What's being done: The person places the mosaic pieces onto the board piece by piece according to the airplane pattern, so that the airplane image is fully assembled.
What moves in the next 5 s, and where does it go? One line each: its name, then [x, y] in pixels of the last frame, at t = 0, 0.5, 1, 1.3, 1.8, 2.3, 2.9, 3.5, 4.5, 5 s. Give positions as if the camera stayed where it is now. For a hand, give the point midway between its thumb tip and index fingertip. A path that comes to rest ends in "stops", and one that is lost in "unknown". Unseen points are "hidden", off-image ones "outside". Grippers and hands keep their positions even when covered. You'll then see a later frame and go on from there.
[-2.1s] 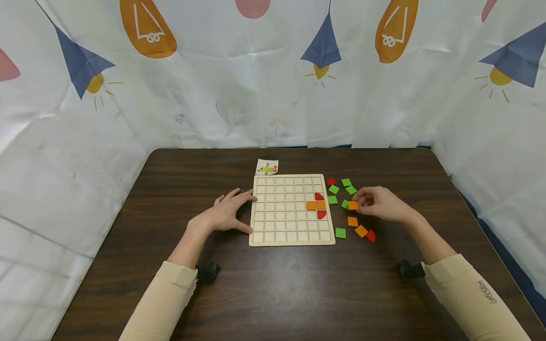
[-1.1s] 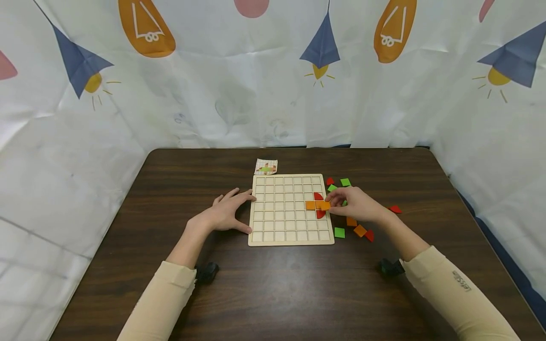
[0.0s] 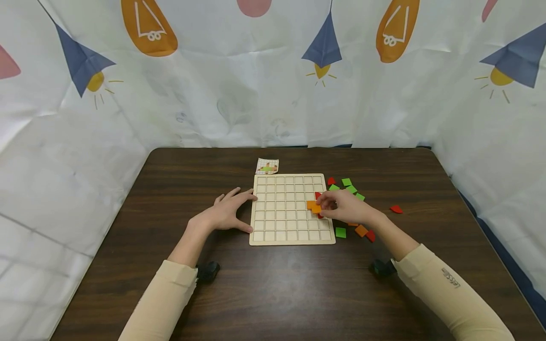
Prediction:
right hand: [311, 212] [305, 212] [305, 213] [306, 215] [306, 216] [307, 216] [306, 216] [313, 212] [343, 191] [346, 190]

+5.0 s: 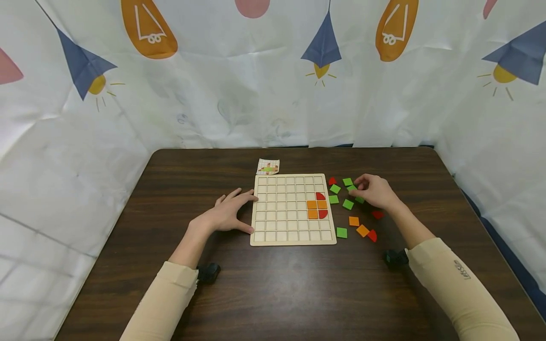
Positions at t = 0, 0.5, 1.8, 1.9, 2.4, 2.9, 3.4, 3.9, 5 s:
green square tile: [352, 189] [352, 191] [348, 190] [347, 190] [338, 194] [331, 197] [326, 200] [319, 203] [308, 204]
right hand: [347, 190] [346, 193] [343, 191] [342, 192] [332, 196] [324, 200] [320, 203] [313, 206] [300, 207]

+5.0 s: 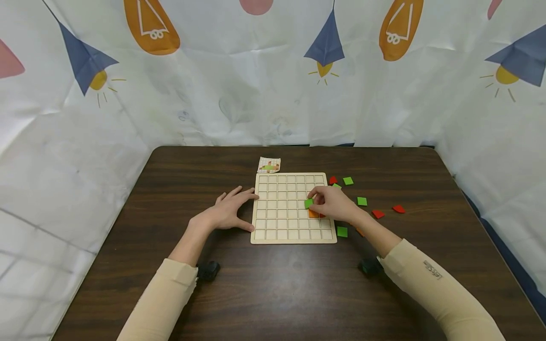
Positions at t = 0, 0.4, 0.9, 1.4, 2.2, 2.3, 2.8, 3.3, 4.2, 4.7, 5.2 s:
right hand: [301, 206] [297, 206] [295, 206] [299, 206] [320, 196] [322, 194] [330, 189] [333, 190] stops

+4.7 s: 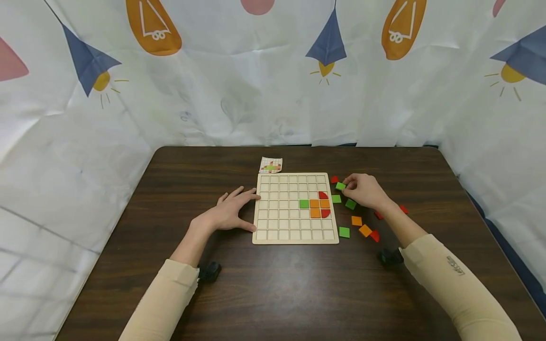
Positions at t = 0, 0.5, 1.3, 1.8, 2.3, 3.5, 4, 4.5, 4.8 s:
green square tile: [340, 187] [340, 189] [335, 192] [330, 194] [326, 196] [314, 205] [312, 208] [308, 211] [307, 213]
right hand: [338, 188] [337, 191] [331, 193] [326, 196] [321, 198] [309, 206] [306, 210] [303, 214] [301, 216]

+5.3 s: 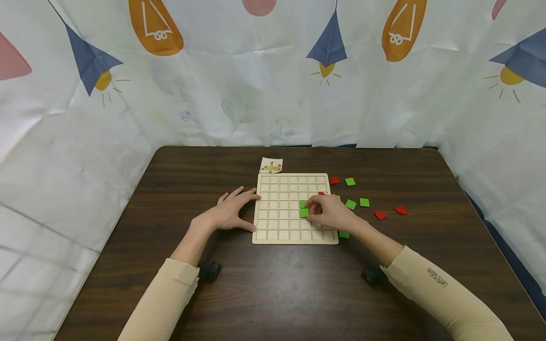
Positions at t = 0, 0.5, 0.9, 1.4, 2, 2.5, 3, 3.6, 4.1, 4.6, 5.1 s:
green square tile: [364, 202] [364, 202] [364, 202] [364, 202] [364, 202] [364, 202] [364, 202] [365, 201] [365, 200] [357, 201] [348, 203]
right hand: [299, 216] [302, 216] [307, 216] [316, 215] [332, 209] [349, 206] [361, 207] [363, 204] [363, 204] [355, 205] [346, 205]

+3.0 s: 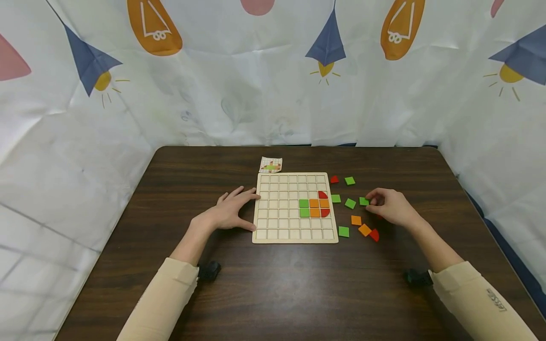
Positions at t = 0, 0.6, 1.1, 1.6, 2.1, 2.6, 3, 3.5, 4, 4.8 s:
green square tile: [364, 201] [365, 200] [364, 199] [356, 200] [347, 202] [337, 202] [331, 204] [322, 204] [315, 207] [305, 212]
right hand: [360, 206] [363, 203] [362, 203] [355, 204] [345, 204] [334, 204] [328, 205] [318, 206] [311, 208] [301, 215]

